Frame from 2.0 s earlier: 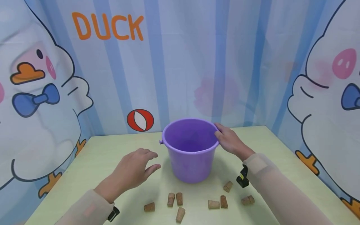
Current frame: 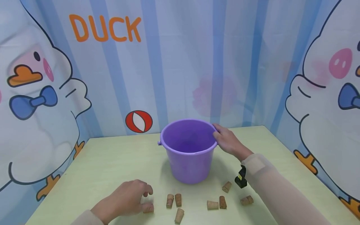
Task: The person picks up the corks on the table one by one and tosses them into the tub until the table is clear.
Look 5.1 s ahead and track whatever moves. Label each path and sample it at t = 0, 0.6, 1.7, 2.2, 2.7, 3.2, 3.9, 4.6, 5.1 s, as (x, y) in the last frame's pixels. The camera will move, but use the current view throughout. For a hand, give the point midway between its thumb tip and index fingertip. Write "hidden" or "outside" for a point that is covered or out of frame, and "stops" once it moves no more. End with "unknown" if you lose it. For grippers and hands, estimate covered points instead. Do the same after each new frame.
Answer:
brown cork: (148, 208) (148, 208) (149, 203) (151, 195) (154, 187) (156, 180) (160, 172) (162, 163) (164, 157)
left hand: (154, 196) (152, 203) (152, 198) (156, 192) (158, 184) (160, 179) (164, 172) (166, 163) (168, 157)

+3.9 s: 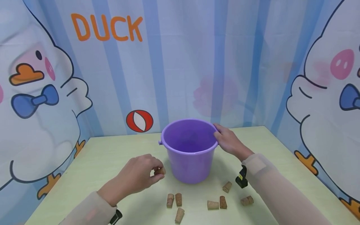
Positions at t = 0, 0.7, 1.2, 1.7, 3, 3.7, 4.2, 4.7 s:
brown cork: (160, 171) (163, 163) (165, 156) (171, 150) (182, 144) (185, 144) hidden hidden
left hand: (165, 171) (166, 163) (169, 157) (173, 152) (182, 145) (185, 144) (185, 143) (179, 142)

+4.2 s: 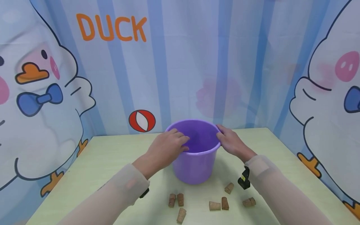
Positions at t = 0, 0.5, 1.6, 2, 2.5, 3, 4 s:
left hand: (188, 143) (182, 142) (174, 152) (171, 158) (171, 166) (170, 170) (172, 180)

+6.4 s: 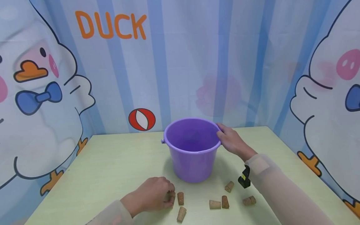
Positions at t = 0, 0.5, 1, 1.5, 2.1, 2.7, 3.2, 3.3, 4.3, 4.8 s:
brown cork: (172, 198) (171, 191) (171, 184) (172, 178) (173, 170) (175, 163) (177, 156) (177, 155) (181, 145) (184, 141)
left hand: (170, 194) (170, 189) (171, 183) (171, 177) (173, 169) (175, 163) (176, 157) (177, 156) (181, 146) (183, 144)

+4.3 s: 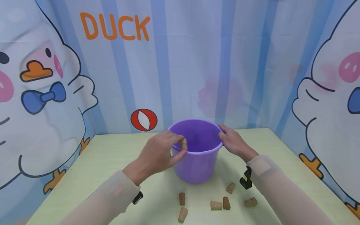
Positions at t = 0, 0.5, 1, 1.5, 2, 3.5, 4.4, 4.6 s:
left hand: (183, 146) (185, 144) (187, 144) (187, 143) (188, 140) (180, 158) (180, 169) (180, 171)

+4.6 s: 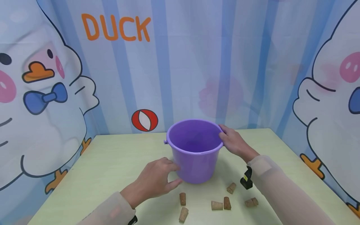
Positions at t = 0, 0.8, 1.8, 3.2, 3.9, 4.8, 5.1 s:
dark brown cork: (183, 199) (183, 199) (183, 199) (183, 199) (183, 193) (183, 179) (182, 177)
left hand: (181, 171) (182, 179) (182, 188) (182, 195) (182, 191) (182, 180) (182, 177)

